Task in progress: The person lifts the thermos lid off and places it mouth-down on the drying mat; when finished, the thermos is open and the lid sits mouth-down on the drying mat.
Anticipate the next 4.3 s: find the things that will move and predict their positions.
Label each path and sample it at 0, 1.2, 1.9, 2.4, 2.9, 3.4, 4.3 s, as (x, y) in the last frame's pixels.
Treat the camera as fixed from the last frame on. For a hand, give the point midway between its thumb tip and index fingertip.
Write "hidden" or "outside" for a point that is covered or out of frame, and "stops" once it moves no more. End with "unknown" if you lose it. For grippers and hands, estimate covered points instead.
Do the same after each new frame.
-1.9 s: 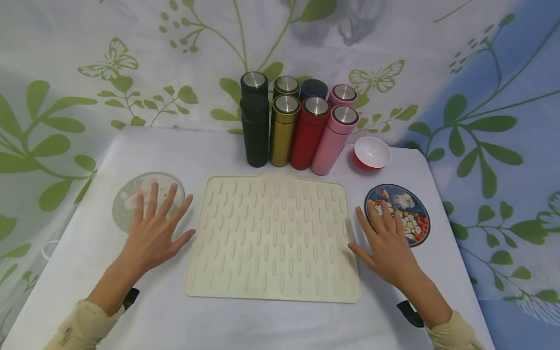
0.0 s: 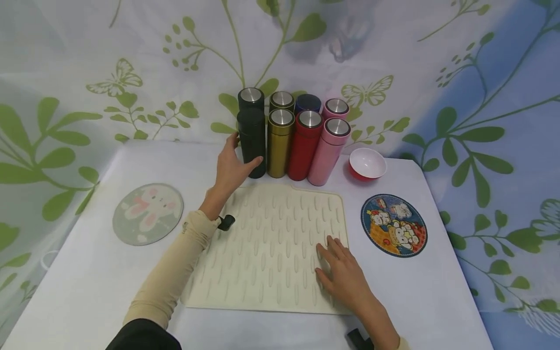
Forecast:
black thermos body with strainer: (254, 151) (235, 154) (231, 202) (235, 240) (238, 257) (237, 261) (238, 262)
all-black thermos lid: (251, 119) (229, 121) (248, 178) (282, 226) (286, 245) (285, 252) (290, 251)
left hand: (253, 144) (240, 145) (241, 199) (254, 237) (263, 256) (262, 261) (265, 263)
right hand: (322, 259) (322, 259) (320, 259) (304, 238) (278, 243) (276, 251) (281, 251)

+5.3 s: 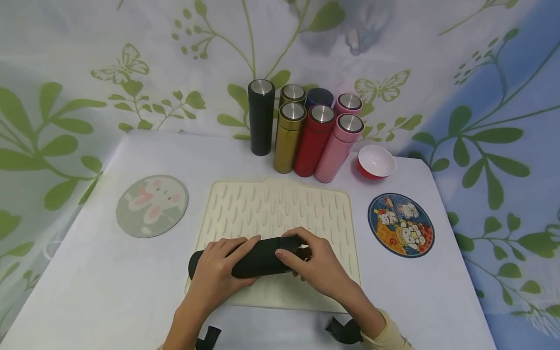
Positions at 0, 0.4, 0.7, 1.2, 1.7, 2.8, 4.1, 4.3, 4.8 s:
black thermos body with strainer: (236, 261) (230, 261) (226, 262) (214, 255) (175, 249) (167, 241) (172, 237) (171, 229) (166, 206)
all-black thermos lid: (293, 252) (284, 256) (281, 254) (312, 237) (290, 233) (236, 205) (230, 196) stops
left hand: (263, 259) (257, 261) (253, 260) (222, 256) (186, 246) (173, 235) (176, 229) (177, 223) (169, 201)
right hand: (282, 245) (276, 260) (274, 263) (301, 248) (287, 236) (235, 206) (265, 201) (285, 210) (319, 251)

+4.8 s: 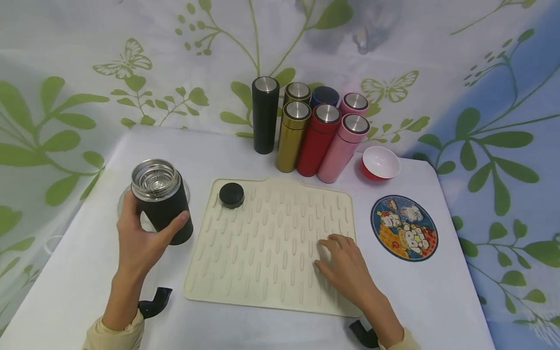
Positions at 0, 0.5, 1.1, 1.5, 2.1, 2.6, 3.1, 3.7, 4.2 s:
black thermos body with strainer: (166, 205) (160, 176) (144, 146) (136, 118) (148, 109) (146, 113) stops
left hand: (170, 199) (161, 169) (145, 137) (138, 109) (146, 99) (145, 104) (136, 103) (166, 135) (229, 122)
right hand: (321, 253) (325, 270) stops

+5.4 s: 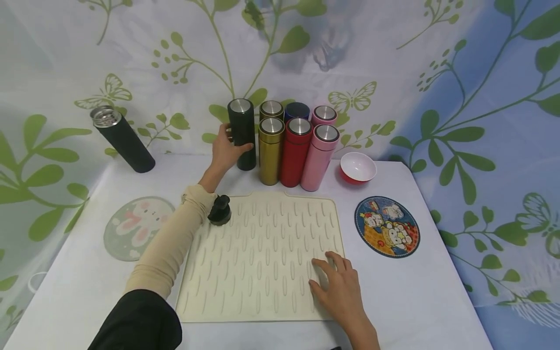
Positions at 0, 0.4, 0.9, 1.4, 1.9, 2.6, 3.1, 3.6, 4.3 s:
black thermos body: (244, 141) (243, 146) (236, 150) (224, 147) (217, 166) (222, 230) (225, 262) (233, 275) (230, 273)
black thermos lid with steel top: (241, 109) (239, 118) (231, 124) (197, 118) (185, 136) (252, 219) (276, 258) (286, 270) (285, 280)
left hand: (245, 133) (247, 139) (242, 141) (228, 142) (225, 160) (238, 228) (251, 260) (261, 274) (260, 274)
right hand: (315, 274) (315, 273) (316, 274) (316, 273) (315, 273) (316, 274) (297, 257) (279, 269) (277, 281)

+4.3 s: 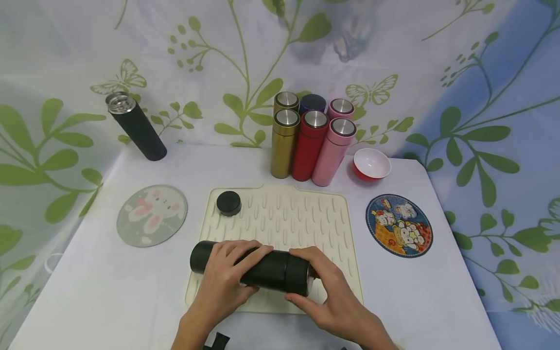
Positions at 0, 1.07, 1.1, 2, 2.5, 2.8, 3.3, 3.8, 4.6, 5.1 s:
black thermos body: (241, 264) (238, 277) (237, 277) (233, 277) (232, 275) (229, 278) (227, 271) (222, 273) (223, 279) (223, 272)
black thermos lid with steel top: (297, 275) (294, 275) (295, 273) (287, 277) (287, 267) (284, 269) (281, 269) (272, 267) (278, 271) (283, 261)
left hand: (271, 267) (267, 279) (267, 279) (263, 278) (263, 275) (258, 275) (256, 271) (253, 271) (254, 277) (238, 271)
right hand: (289, 275) (283, 272) (284, 270) (275, 281) (278, 265) (272, 262) (271, 276) (265, 282) (269, 279) (275, 271)

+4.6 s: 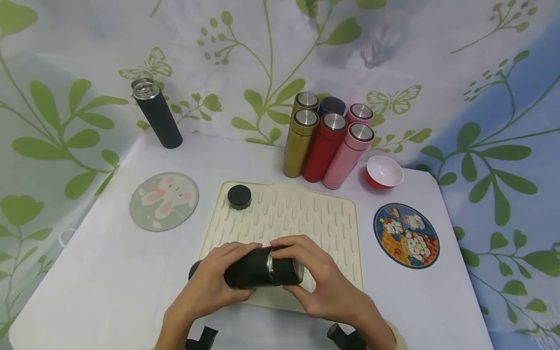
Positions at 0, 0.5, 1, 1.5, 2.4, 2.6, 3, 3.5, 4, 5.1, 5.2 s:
black thermos body: (232, 269) (232, 262) (198, 245) (188, 244) (192, 241) (190, 234) (174, 210) (138, 165) (140, 147) (146, 130) (145, 129)
black thermos lid with steel top: (288, 266) (294, 258) (268, 251) (242, 242) (229, 239) stops
left hand: (262, 270) (246, 263) (210, 242) (200, 239) (203, 236) (200, 232) (183, 205) (141, 155) (140, 137) (147, 120) (147, 119)
right hand: (278, 274) (285, 267) (263, 253) (239, 243) (231, 237) (250, 238) (296, 253) (333, 280) (334, 295) stops

